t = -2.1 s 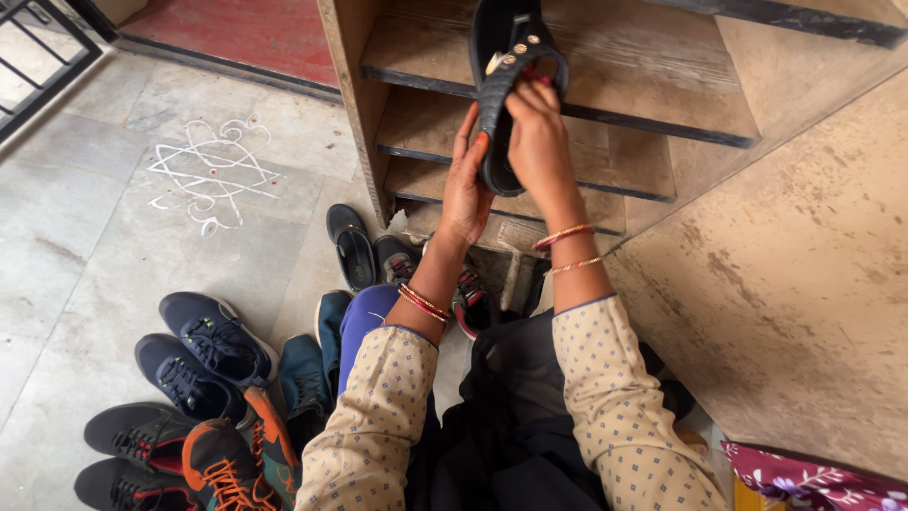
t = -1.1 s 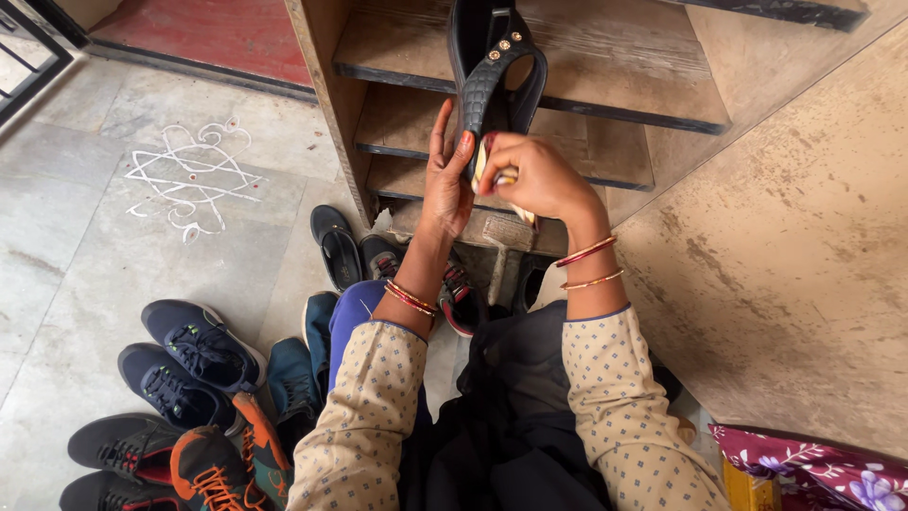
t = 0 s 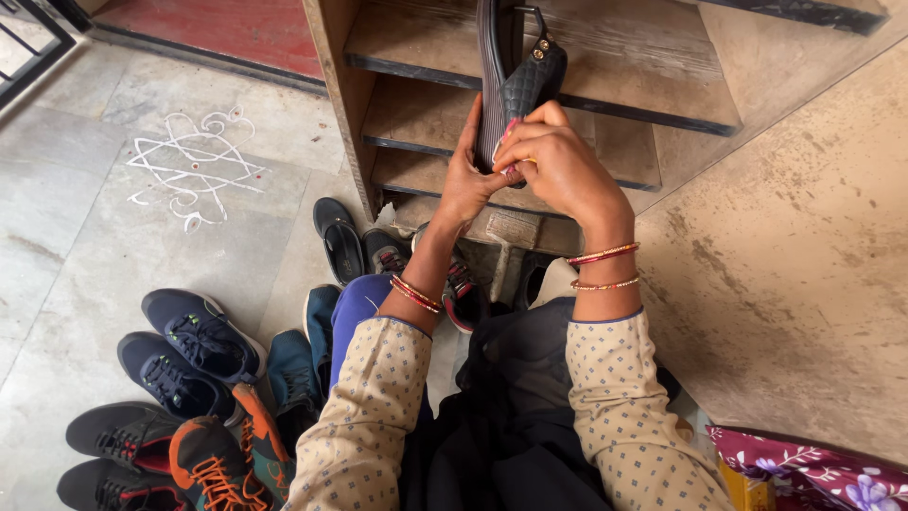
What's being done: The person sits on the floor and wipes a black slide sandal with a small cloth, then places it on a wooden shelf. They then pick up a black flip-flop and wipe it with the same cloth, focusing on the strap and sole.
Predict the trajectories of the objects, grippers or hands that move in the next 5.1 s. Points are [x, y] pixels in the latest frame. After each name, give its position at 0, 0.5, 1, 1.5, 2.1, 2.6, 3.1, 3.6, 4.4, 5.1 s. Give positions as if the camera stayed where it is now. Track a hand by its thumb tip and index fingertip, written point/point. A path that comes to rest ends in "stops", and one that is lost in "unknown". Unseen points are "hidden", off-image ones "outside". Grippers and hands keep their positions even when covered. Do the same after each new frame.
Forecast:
black flip-flop with gold studs: [512, 74] [507, 75] [506, 65] [501, 80] [503, 87] [489, 81] [490, 76] [493, 73] [499, 78] [500, 82]
small pink and yellow cloth: [508, 142] [536, 70] [506, 87] [545, 57] [553, 44] [523, 89] [508, 155] [501, 165] [545, 46] [538, 33]
left hand: [526, 173]/[482, 94] [528, 177]/[484, 95] [509, 166]/[476, 111] [497, 165]/[467, 102] [487, 159]/[464, 104] [479, 151]/[479, 128] [477, 147]/[477, 125] [477, 147]/[478, 120] [490, 159]/[462, 100] [494, 161]/[464, 101]
right hand: [512, 164]/[495, 162] [531, 96]/[515, 80] [490, 125]/[473, 120] [534, 94]/[521, 66] [553, 61]/[543, 40] [538, 74]/[534, 48] [516, 149]/[526, 116] [504, 165]/[524, 138] [531, 70]/[538, 36] [523, 81]/[510, 42]

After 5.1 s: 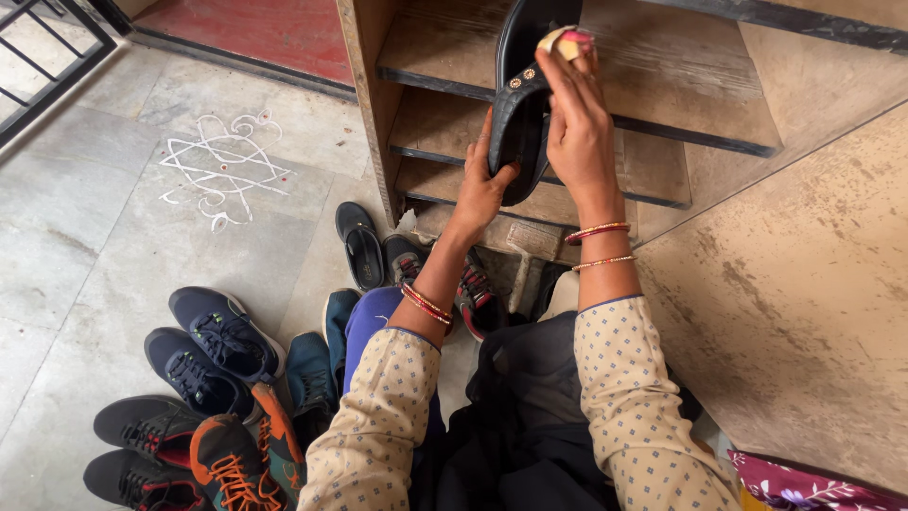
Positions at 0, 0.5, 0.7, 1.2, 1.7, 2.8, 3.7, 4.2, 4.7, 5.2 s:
small pink and yellow cloth: [569, 45] [508, 106] [513, 86] [573, 44] [517, 105] [649, 79] [517, 111] [486, 169] [505, 107] [581, 49]
left hand: [517, 170]/[489, 110] [509, 163]/[493, 125] [512, 165]/[485, 113] [516, 169]/[488, 106] [514, 170]/[489, 107] [514, 172]/[489, 110] [515, 173]/[489, 107] [509, 161]/[470, 110] [513, 163]/[485, 115] [511, 162]/[487, 114]
right hand: [551, 93]/[541, 54] [493, 148]/[472, 139] [531, 112]/[518, 94] [546, 84]/[564, 48] [523, 133]/[503, 119] [665, 78]/[667, 55] [518, 141]/[501, 119] [489, 176]/[473, 163] [507, 130]/[495, 126] [581, 83]/[570, 52]

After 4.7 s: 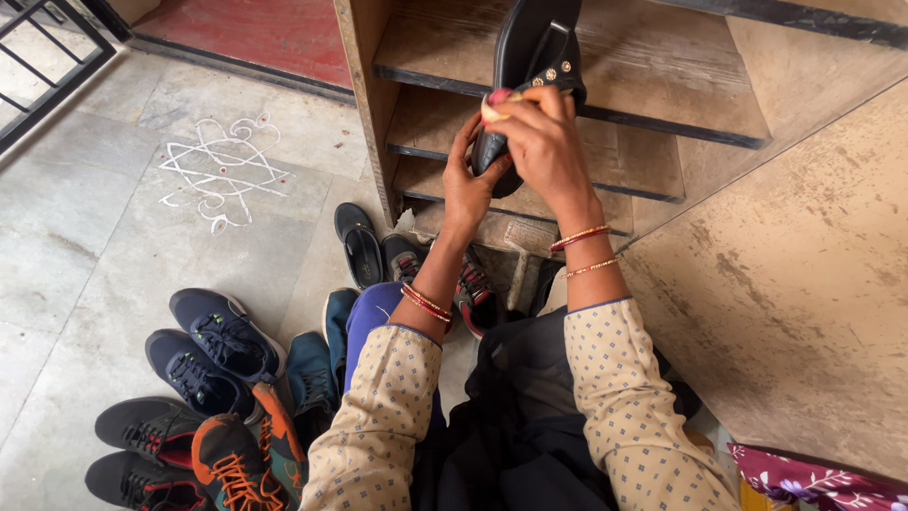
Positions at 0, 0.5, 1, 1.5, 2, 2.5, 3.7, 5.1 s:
black flip-flop with gold studs: [531, 80] [528, 90] [513, 84] [504, 78] [505, 76] [502, 76] [513, 68] [476, 76]
small pink and yellow cloth: [501, 105] [575, 47] [553, 103] [533, 132] [534, 156] [539, 135] [508, 119] [494, 140]
left hand: [510, 161]/[481, 114] [508, 160]/[483, 113] [502, 154]/[484, 122] [501, 149]/[486, 122] [500, 147]/[486, 122] [501, 144]/[483, 117] [469, 134]/[491, 116] [443, 134]/[454, 117]
right hand: [503, 129]/[491, 125] [575, 80]/[564, 50] [555, 78]/[561, 51] [533, 123]/[543, 91] [525, 163]/[546, 125] [515, 180]/[524, 140] [504, 122]/[508, 87] [501, 158]/[489, 160]

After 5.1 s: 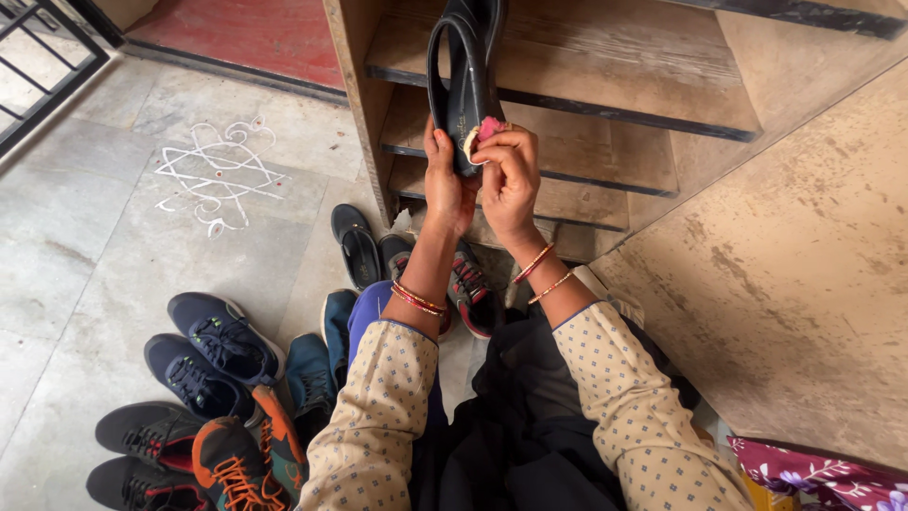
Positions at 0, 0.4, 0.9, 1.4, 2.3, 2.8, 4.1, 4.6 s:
black flip-flop with gold studs: [467, 74] [463, 69] [455, 60] [452, 54] [446, 75] [445, 78] [472, 88] [472, 88]
small pink and yellow cloth: [485, 136] [464, 127] [455, 101] [446, 98] [439, 133] [414, 141] [491, 93] [543, 71]
left hand: [435, 133]/[446, 115] [434, 129]/[445, 102] [442, 131]/[434, 105] [424, 128]/[433, 104] [395, 126]/[422, 113] [377, 130]/[413, 111] [412, 128]/[395, 123] [407, 127]/[371, 116]
right hand: [492, 154]/[481, 156] [470, 147]/[459, 144] [468, 111]/[460, 95] [464, 96]/[452, 65] [433, 161]/[417, 161] [432, 144]/[411, 143] [499, 105]/[482, 91] [549, 82]/[535, 59]

